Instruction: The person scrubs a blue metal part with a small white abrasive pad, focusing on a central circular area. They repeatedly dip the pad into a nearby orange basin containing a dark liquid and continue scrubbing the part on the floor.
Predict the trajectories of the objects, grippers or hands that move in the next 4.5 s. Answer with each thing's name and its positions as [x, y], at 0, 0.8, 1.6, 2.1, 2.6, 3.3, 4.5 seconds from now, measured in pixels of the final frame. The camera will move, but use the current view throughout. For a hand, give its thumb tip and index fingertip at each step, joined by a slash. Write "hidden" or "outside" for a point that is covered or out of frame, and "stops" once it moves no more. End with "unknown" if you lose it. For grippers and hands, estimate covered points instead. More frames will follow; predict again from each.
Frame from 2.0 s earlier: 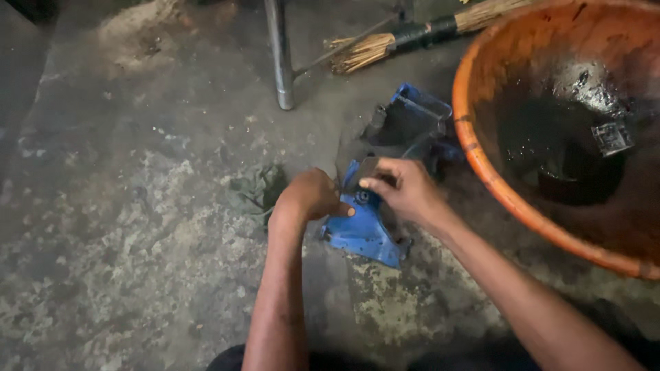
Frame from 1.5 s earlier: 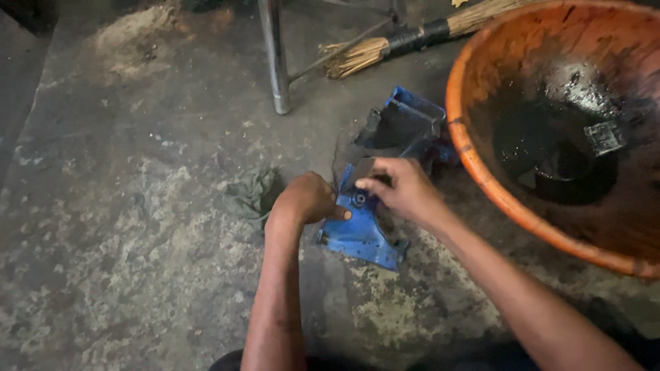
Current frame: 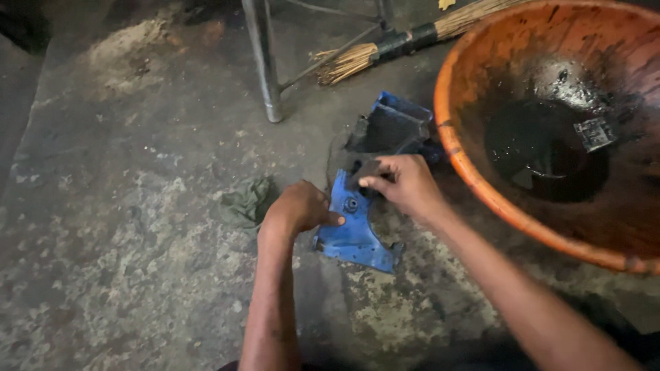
right hand: [365, 183]/[366, 175] [363, 183]/[367, 169] [354, 184]/[357, 175] [359, 178]/[359, 173] [360, 174]/[361, 173] [352, 188]/[350, 182] [353, 185]/[362, 183]

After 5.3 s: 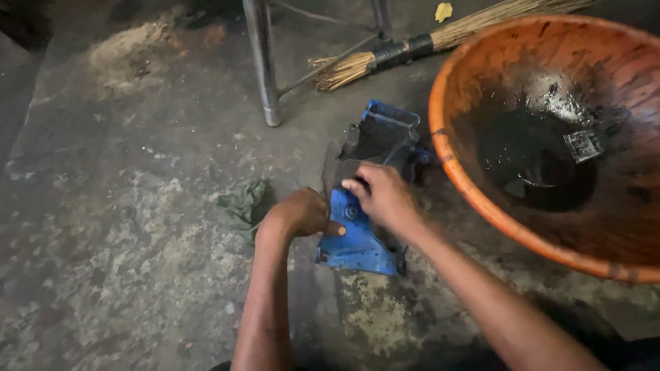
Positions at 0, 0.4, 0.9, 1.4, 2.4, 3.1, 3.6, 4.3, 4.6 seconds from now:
right hand: [345, 185]/[351, 180] [341, 192]/[347, 187] [345, 185]/[351, 182] [351, 186]/[355, 181] [352, 187]/[352, 185] [344, 181]/[349, 174] [341, 192]/[353, 187] [351, 195]/[354, 190] [350, 197]/[348, 191]

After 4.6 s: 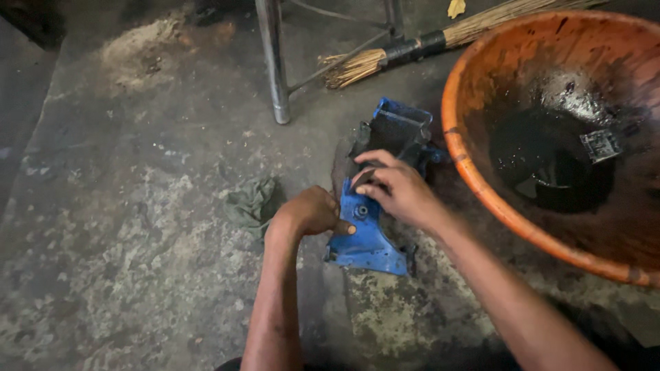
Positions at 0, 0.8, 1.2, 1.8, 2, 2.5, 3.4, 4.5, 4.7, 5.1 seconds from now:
blue metal part: [364, 211] [361, 210] [361, 210] [361, 210] [364, 209] [373, 208] [358, 209] [361, 204] [365, 203] [358, 198]
small grey abrasive pad: [364, 178] [372, 149] [370, 169] [368, 181] [372, 192] [373, 185] [358, 184] [359, 174] [363, 174] [356, 166]
green rag: [254, 205] [313, 161] [346, 150] [250, 189] stops
left hand: [353, 234]/[327, 224] [310, 127]/[304, 145] [316, 107]/[333, 159] [330, 184]/[296, 177] [347, 237]/[323, 223] [356, 225]/[342, 230] [352, 231]/[341, 221] [351, 217]/[343, 205] [353, 218]/[336, 215] [340, 219]/[332, 211]
right hand: [361, 196]/[359, 190] [368, 160]/[365, 158] [355, 182]/[359, 184] [371, 190]/[369, 179] [373, 200]/[371, 190] [378, 193]/[368, 180] [370, 194]/[357, 182] [360, 184]/[355, 156] [364, 183]/[362, 153] [354, 180]/[353, 155]

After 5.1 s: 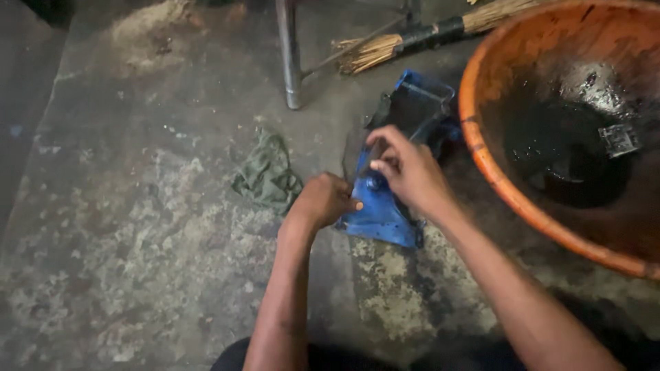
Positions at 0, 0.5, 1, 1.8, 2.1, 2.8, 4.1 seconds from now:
blue metal part: [376, 187] [378, 187] [378, 188] [370, 187] [373, 197] [368, 188] [369, 198]
small grey abrasive pad: [376, 155] [379, 152] [377, 158] [367, 165] [379, 174] [402, 157] [381, 201]
left hand: [356, 208]/[348, 200] [363, 208]/[349, 202] [364, 208]/[356, 192] [361, 208]/[328, 193] [362, 209]/[327, 193] [338, 210]/[346, 181] [361, 203]/[355, 197]
right hand: [373, 168]/[374, 143] [373, 165]/[378, 139] [376, 168]/[379, 142] [367, 172]/[371, 162] [365, 179]/[369, 170] [407, 161]/[404, 153] [372, 203]/[376, 195]

